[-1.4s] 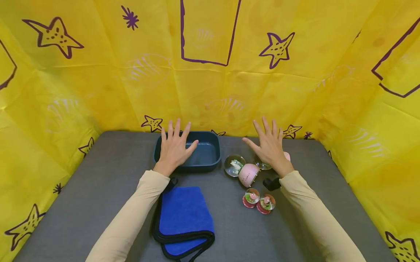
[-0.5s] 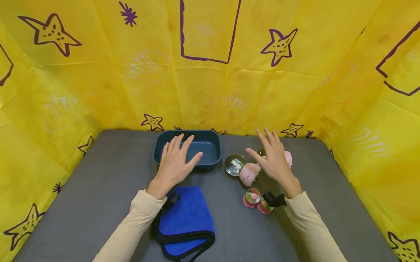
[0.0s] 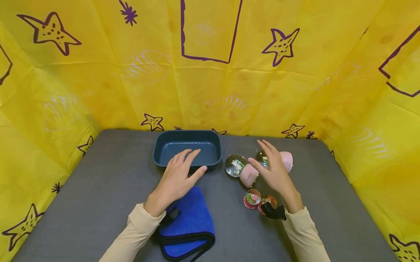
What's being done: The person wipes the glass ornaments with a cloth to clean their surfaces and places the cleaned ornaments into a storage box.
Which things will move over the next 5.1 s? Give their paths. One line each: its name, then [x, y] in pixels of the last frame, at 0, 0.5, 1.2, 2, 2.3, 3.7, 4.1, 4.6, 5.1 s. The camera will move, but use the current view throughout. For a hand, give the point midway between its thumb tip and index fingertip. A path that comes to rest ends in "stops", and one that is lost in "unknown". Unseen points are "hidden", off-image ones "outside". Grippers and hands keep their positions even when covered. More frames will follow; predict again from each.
blue cloth with black trim: [187, 221] [187, 221] [187, 221] [185, 218] [184, 216] [188, 191] [193, 179] [196, 169] [199, 167]
left hand: [200, 160] [205, 184] [209, 214] [206, 236] [205, 232] [186, 182] [187, 174] [190, 162] [193, 162]
right hand: [252, 150] [249, 163] [246, 169] [244, 173] [244, 172] [245, 173] [248, 170] [247, 170] [244, 174]

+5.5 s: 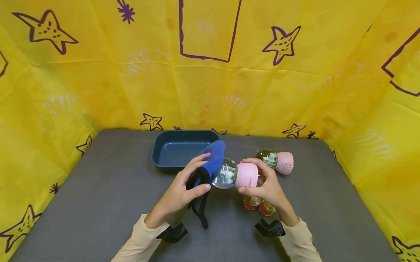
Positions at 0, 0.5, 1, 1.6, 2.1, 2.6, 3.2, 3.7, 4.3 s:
blue cloth with black trim: [206, 173] [211, 183] [207, 185] [203, 183] [206, 182] [203, 183] [208, 184] [201, 184] [203, 186]
glass snow globe with pink base: [235, 175] [235, 177] [231, 180] [232, 180] [231, 178] [230, 182] [228, 181] [230, 184] [233, 182]
left hand: [208, 173] [207, 170] [207, 171] [200, 169] [209, 175] [198, 170] [209, 175] [198, 169] [205, 178]
right hand: [240, 177] [239, 179] [234, 181] [235, 178] [234, 176] [232, 183] [231, 183] [232, 186] [238, 180]

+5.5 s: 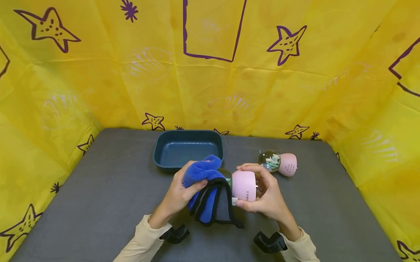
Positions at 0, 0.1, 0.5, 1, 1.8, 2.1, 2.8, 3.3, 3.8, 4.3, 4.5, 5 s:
blue cloth with black trim: [207, 188] [209, 188] [210, 191] [208, 196] [210, 196] [208, 189] [207, 189] [206, 188] [205, 187] [209, 192] [208, 194] [207, 197]
glass snow globe with pink base: [234, 185] [233, 186] [230, 190] [235, 197] [233, 191] [235, 185] [237, 181] [235, 179] [232, 179] [232, 188] [235, 191] [233, 196]
left hand: [206, 175] [209, 177] [218, 185] [215, 182] [214, 181] [213, 180] [210, 176] [205, 175] [207, 176] [212, 178] [209, 178] [209, 185]
right hand: [237, 188] [236, 189] [230, 195] [231, 202] [238, 196] [241, 187] [244, 183] [241, 178] [239, 176] [234, 192] [234, 194] [234, 201]

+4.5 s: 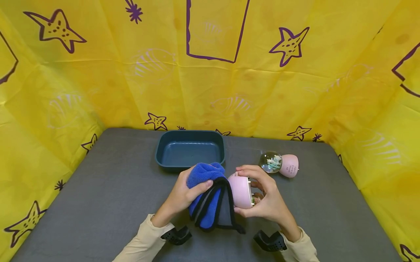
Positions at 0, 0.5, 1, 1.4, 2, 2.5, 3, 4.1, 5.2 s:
glass snow globe with pink base: [236, 190] [234, 195] [234, 196] [235, 198] [235, 198] [238, 181] [235, 177] [232, 177] [238, 175]
left hand: [210, 177] [210, 184] [219, 188] [209, 181] unknown
right hand: [235, 193] [235, 200] [232, 201] [234, 203] [245, 193] [246, 176] [244, 175] [241, 182] [239, 174]

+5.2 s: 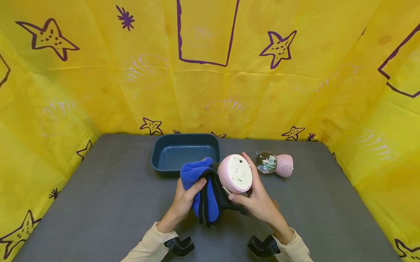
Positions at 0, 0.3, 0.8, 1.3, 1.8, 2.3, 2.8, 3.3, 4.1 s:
blue cloth with black trim: [203, 188] [200, 187] [203, 193] [202, 190] [200, 188] [200, 189] [200, 190] [194, 183] [195, 189]
glass snow globe with pink base: [232, 176] [233, 177] [232, 179] [230, 175] [229, 175] [230, 181] [230, 185] [228, 184] [226, 189]
left hand: [204, 172] [199, 174] [205, 180] [202, 177] [195, 174] unknown
right hand: [233, 175] [232, 180] [229, 181] [226, 180] [230, 177] [228, 184] [225, 189] [227, 188] [226, 191]

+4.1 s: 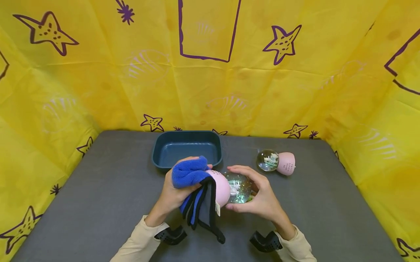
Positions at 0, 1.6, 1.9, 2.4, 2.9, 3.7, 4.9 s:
blue cloth with black trim: [196, 188] [201, 188] [206, 192] [195, 183] [195, 182] [200, 185] [200, 186]
glass snow globe with pink base: [228, 187] [229, 184] [230, 186] [231, 186] [232, 179] [230, 179] [228, 175]
left hand: [199, 172] [205, 177] [209, 180] [193, 169] [196, 174] [202, 171] [204, 175]
right hand: [227, 190] [230, 186] [229, 188] [230, 188] [233, 181] stops

